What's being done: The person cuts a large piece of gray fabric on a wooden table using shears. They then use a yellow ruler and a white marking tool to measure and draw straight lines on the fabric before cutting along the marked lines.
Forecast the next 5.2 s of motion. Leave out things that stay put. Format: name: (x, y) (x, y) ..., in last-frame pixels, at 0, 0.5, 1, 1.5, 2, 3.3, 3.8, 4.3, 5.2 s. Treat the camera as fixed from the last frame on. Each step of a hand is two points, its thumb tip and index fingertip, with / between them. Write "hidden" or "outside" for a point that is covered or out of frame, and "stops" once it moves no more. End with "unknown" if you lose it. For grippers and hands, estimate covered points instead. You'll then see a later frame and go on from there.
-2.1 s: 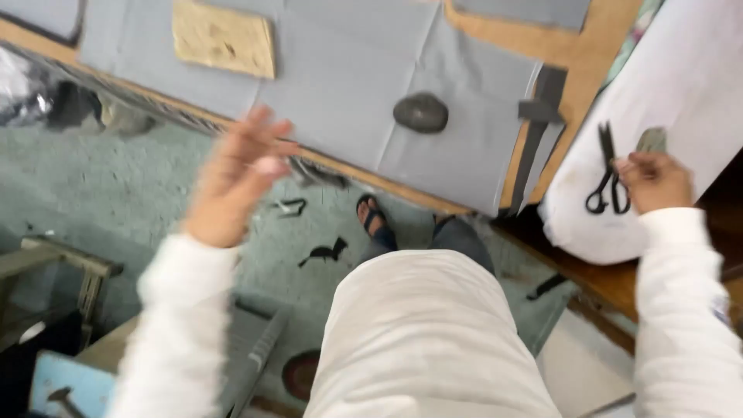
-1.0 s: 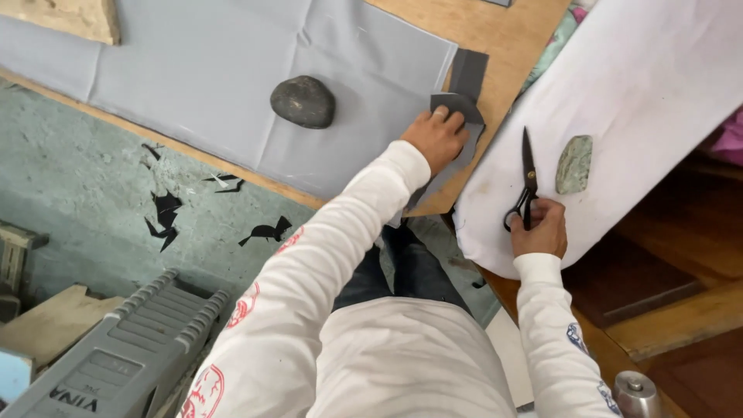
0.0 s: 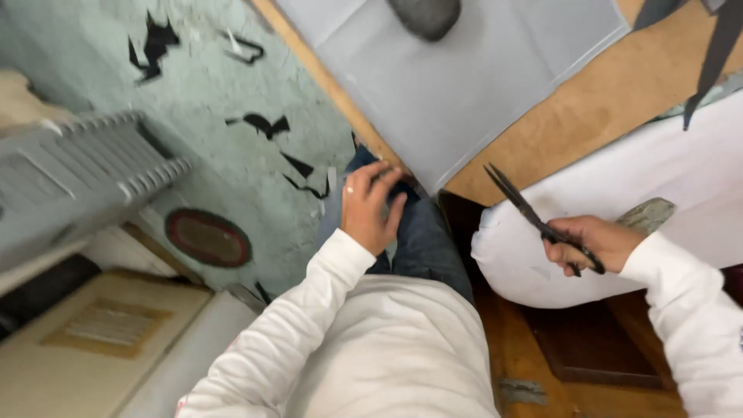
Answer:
black tailor's shears: (541, 225) (481, 213) (479, 209) (476, 207) (476, 209) (465, 200) (457, 192) (448, 188) (425, 168)
left hand: (404, 193)/(402, 173) (431, 180)/(423, 186) (435, 182)/(428, 188) (434, 180)/(427, 187) (435, 180)/(429, 186) (435, 181)/(433, 189) (439, 180)/(436, 188) (439, 181)/(437, 189) (434, 185)/(434, 191)
right hand: (544, 249)/(552, 253) (485, 251)/(502, 246) (483, 250)/(500, 244) (479, 246)/(499, 239) (475, 244)/(501, 244) (464, 239)/(490, 238) (455, 228)/(481, 232) (447, 222)/(474, 227) (416, 200)/(449, 210)

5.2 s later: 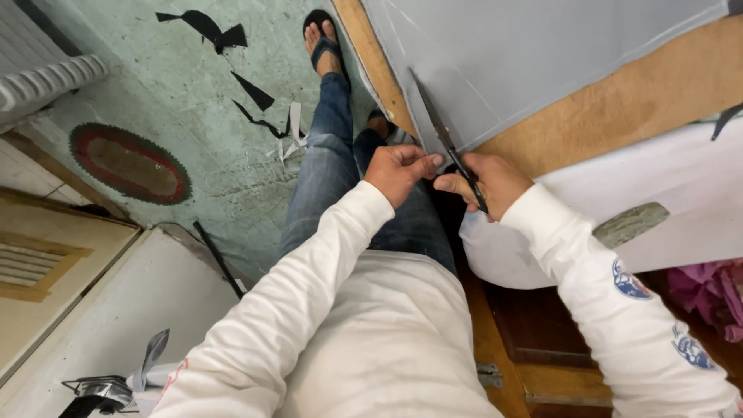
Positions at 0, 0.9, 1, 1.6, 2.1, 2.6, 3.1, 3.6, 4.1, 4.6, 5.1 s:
black tailor's shears: (446, 139) (432, 114) (426, 110) (418, 84) (408, 61) (401, 39) (396, 28) (397, 32) outside outside (388, 3)
left hand: (442, 155)/(438, 162) (438, 158)/(436, 165) (436, 159)/(435, 166) (444, 158)/(441, 168) (446, 163)/(443, 168) (451, 160)/(444, 168) (448, 162)/(437, 170) outside outside outside outside
right hand: (428, 175)/(459, 190) (416, 155)/(450, 178) (412, 150)/(446, 171) (402, 131)/(436, 154) (391, 108)/(425, 136) (379, 86)/(417, 116) (374, 78)/(411, 107) (379, 85)/(411, 104) (352, 42)/(397, 70) (348, 20)/(393, 49) (382, 51)/(406, 85)

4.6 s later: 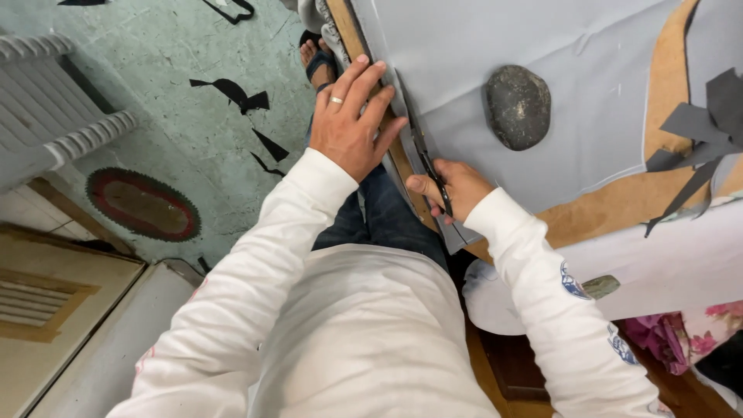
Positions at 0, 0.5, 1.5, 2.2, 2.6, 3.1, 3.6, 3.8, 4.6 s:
black tailor's shears: (420, 144) (428, 161) (410, 110) (405, 97) (403, 90) (393, 63) (390, 39) (376, 12) outside
left hand: (408, 116)/(393, 90) (387, 92)/(385, 88) (387, 96)/(385, 93) (380, 44)/outside (376, 49)/outside (377, 55)/outside (375, 56)/outside (373, 56)/outside outside
right hand: (405, 178)/(431, 189) (426, 195)/(438, 211) (394, 147)/(413, 165) (393, 136)/(412, 156) (388, 128)/(409, 146) (376, 102)/(403, 121) (368, 79)/(400, 104) (357, 61)/(394, 98) (352, 39)/(391, 65)

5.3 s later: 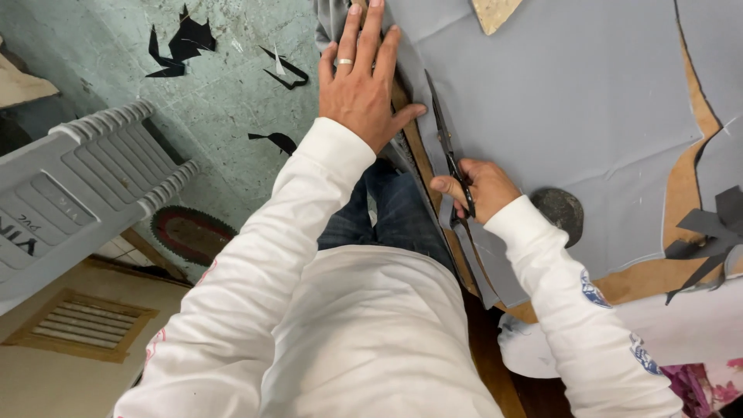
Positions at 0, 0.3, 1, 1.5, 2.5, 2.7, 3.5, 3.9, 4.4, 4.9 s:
black tailor's shears: (447, 144) (448, 152) (447, 151) (440, 142) (439, 119) (437, 112) (431, 82) (427, 61) (420, 26) (411, 1)
left hand: (423, 102)/(396, 26) (419, 99)/(401, 41) (414, 89)/(396, 72) (414, 95)/(398, 63) (416, 99)/(396, 39) (416, 93)/(395, 32) (397, 35)/outside (397, 24)/outside (397, 29)/outside (397, 33)/outside
right hand: (430, 179)/(466, 190) (436, 185)/(456, 197) (436, 182)/(450, 196) (429, 177)/(455, 191) (420, 148)/(452, 166) (421, 142)/(456, 161) (417, 115)/(444, 140) (409, 93)/(445, 122) (398, 64)/(437, 98) (389, 35)/(428, 74)

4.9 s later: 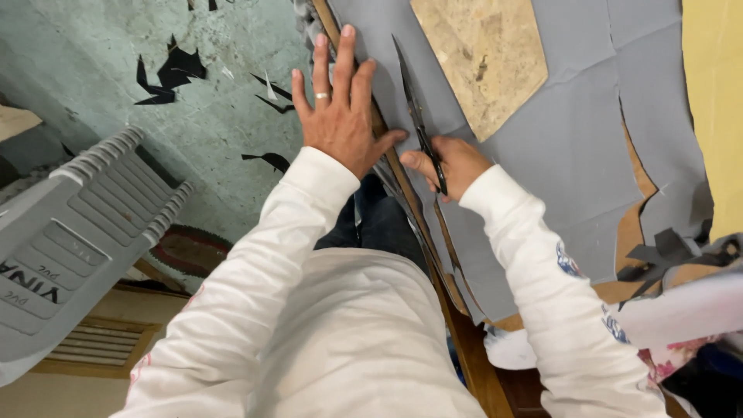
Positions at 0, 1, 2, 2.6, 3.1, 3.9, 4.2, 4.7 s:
black tailor's shears: (419, 123) (416, 91) (397, 35) (393, 22) outside outside outside outside
left hand: (404, 132)/(372, 65) (371, 36)/outside (369, 43)/outside (363, 27)/outside outside outside outside outside
right hand: (403, 155)/(432, 173) (400, 129)/(439, 140) (376, 74)/(413, 108) (372, 60)/(413, 93) (365, 43)/(412, 77) (353, 7)/(400, 56) outside/(389, 39) outside/(394, 36)

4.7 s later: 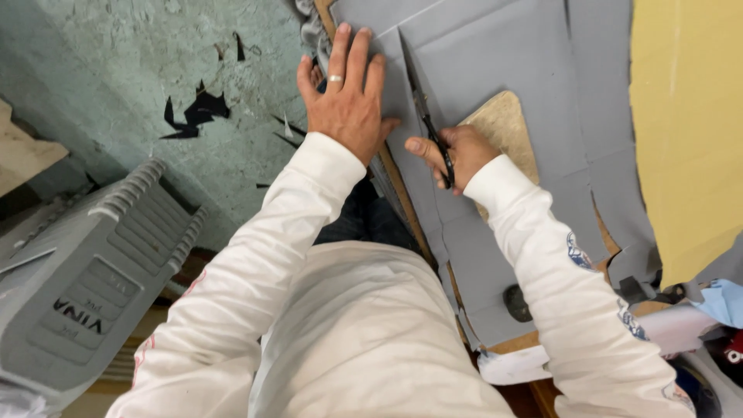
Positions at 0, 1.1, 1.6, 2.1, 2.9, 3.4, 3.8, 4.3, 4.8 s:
black tailor's shears: (424, 111) (425, 79) (420, 65) (417, 56) (469, 329) (397, 332) (386, 359) (413, 351) (456, 322)
long gray fabric strip: (418, 183) (418, 183) (418, 183) (418, 183) (417, 199) (450, 265) (429, 242) (418, 305) hidden
left hand: (395, 119)/(380, 57) (394, 119)/(379, 53) (393, 118)/(380, 51) (393, 124)/(381, 51) (351, 73)/(343, 60) (421, 260)/(451, 254) (415, 237)/(425, 237) (386, 317)/(414, 292) (301, 191)/(305, 145)
right hand: (406, 141)/(433, 162) (407, 120)/(452, 143) (404, 111)/(451, 128) (402, 101)/(442, 123) (448, 342)/(449, 343) (378, 342)/(376, 346) (372, 359)/(362, 359) (396, 363)/(405, 367) (431, 333)/(436, 333)

